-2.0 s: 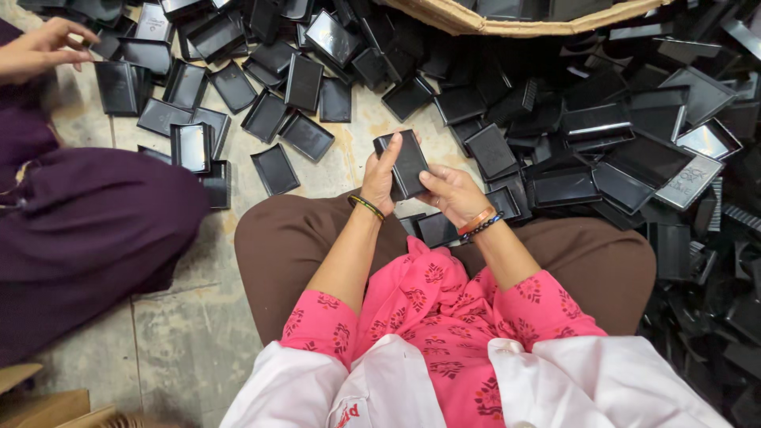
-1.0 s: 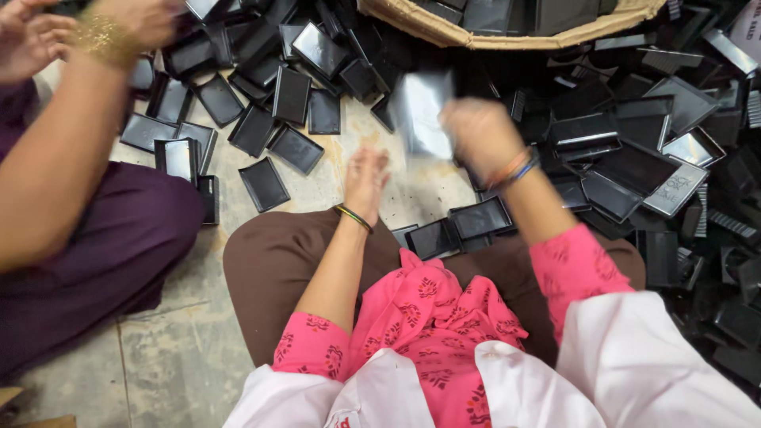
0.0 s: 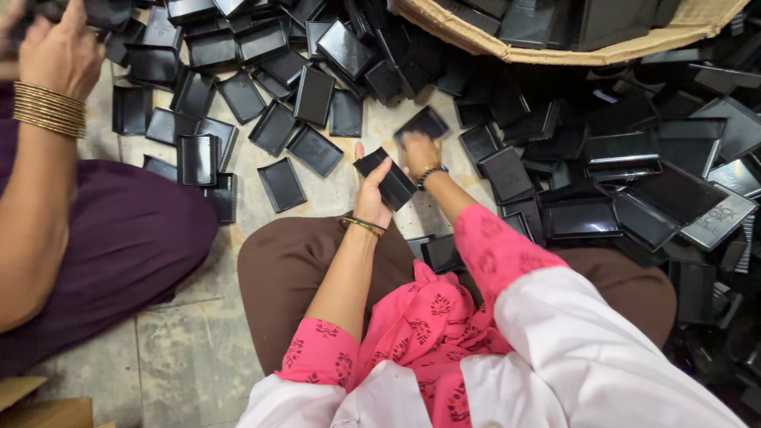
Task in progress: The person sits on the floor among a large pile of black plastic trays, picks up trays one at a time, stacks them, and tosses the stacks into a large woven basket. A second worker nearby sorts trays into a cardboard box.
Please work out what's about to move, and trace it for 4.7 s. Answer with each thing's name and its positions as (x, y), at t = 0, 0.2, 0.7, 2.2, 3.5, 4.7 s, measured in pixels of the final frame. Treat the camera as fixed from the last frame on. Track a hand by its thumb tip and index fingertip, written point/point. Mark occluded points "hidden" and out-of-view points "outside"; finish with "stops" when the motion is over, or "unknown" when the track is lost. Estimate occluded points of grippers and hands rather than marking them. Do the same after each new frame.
black plastic tray: (386, 178) (409, 209) (400, 204) (465, 56) hidden hidden
black plastic tray lid: (422, 126) (442, 137) (416, 174) (464, 52) hidden hidden
left hand: (383, 163)/(364, 148) (394, 157)/(409, 174) (372, 151)/(403, 158) (350, 141)/(385, 145) (430, 171)/(418, 187) (354, 140)/(372, 139)
right hand: (394, 146)/(401, 128) (440, 154)/(444, 149) (415, 197)/(424, 168) (493, 98)/(498, 98) (432, 205)/(462, 170) (498, 84)/(496, 84)

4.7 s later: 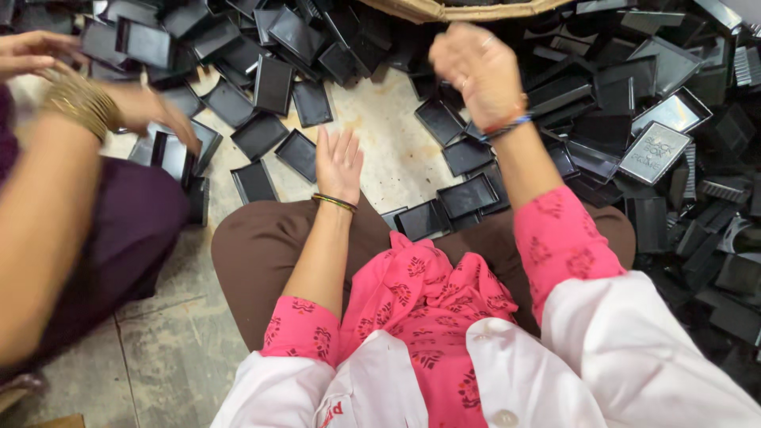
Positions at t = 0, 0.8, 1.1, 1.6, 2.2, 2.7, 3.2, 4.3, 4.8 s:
black plastic tray: (440, 120) (371, 180) (376, 184) (387, 192) (382, 174) (387, 168) hidden hidden hidden
black plastic tray lid: (467, 155) (430, 149) (420, 139) (405, 155) (392, 162) (386, 164) hidden hidden hidden
black plastic tray: hidden (469, 143) (464, 149) (456, 130) stops
black plastic tray: (300, 155) (300, 155) (300, 155) (300, 155) (300, 155) (300, 155) (300, 155) (371, 200) (433, 221)
black plastic tray lid: (312, 102) (312, 102) (312, 102) (312, 102) (312, 102) (312, 102) (312, 102) (399, 160) (403, 183)
left hand: (319, 126)/(339, 125) (361, 138)/(353, 134) (367, 134)/(368, 139) (390, 144)/(387, 151) (341, 132)/(383, 129) (389, 152)/(390, 133) (232, 146)/(242, 144) (387, 150)/(394, 157) (335, 134)/(381, 130)
right hand: (448, 50)/(447, 52) (443, 164)/(444, 150) (433, 165)/(437, 136) (430, 170)/(455, 141) (390, 187)/(405, 163) (406, 178)/(404, 164) (315, 138)/(317, 125) (417, 156)/(410, 136) (397, 204)/(398, 165)

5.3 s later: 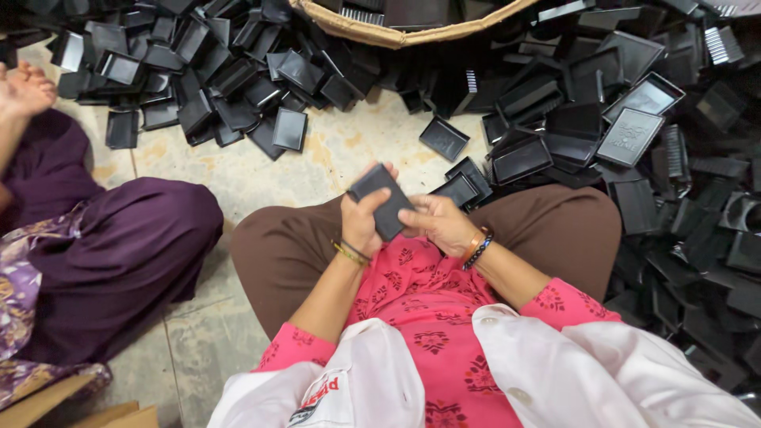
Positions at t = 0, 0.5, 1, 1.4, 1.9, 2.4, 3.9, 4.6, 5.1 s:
black plastic tray: (444, 139) (443, 135) (318, 182) (331, 196) (405, 221) (423, 206) (411, 86) hidden hidden
black plastic tray lid: hidden hidden hidden hidden hidden (463, 162) (409, 81) hidden hidden
black plastic tray: hidden (416, 226) (398, 224) (364, 118) stops
black plastic tray: hidden hidden hidden hidden hidden hidden hidden (392, 181) (369, 210)
left hand: (387, 195)/(381, 168) (320, 146)/(333, 152) (325, 168)/(314, 160) (310, 165)/(316, 171) (415, 190)/(402, 182) (420, 159)/(432, 168) (353, 168)/(375, 158) (398, 173)/(380, 160) (358, 171)/(361, 175)
right hand: (401, 215)/(391, 206) (434, 146)/(436, 129) (419, 246)/(385, 221) (468, 145)/(483, 104) (493, 140)/(538, 108) (476, 174)/(472, 151) (436, 142)/(442, 127) (404, 207)/(402, 191) (404, 158)/(424, 142)

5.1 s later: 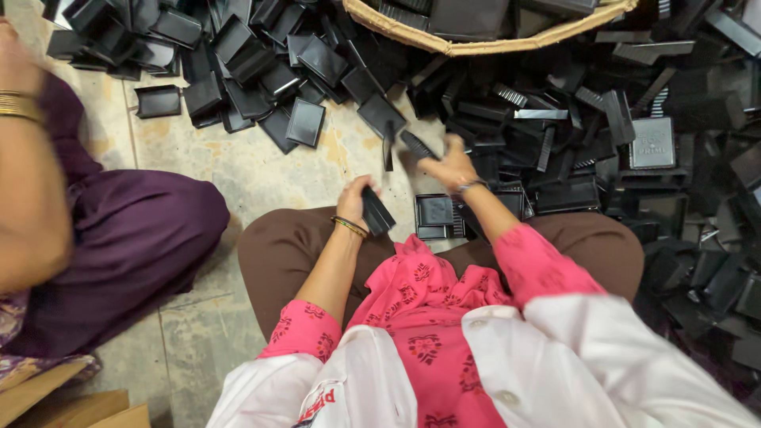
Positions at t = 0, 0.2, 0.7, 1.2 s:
black plastic tray lid: (419, 146) (432, 187) (403, 189) (398, 209)
black plastic tray: (377, 212) (409, 230) (395, 204) (395, 215)
left hand: (369, 170)/(371, 174) (412, 175)/(423, 192) (358, 155)/(397, 157) (361, 165)/(374, 182)
right hand: (418, 162)/(438, 146) (455, 182)/(433, 184) (405, 206)/(410, 179) (406, 231)/(420, 222)

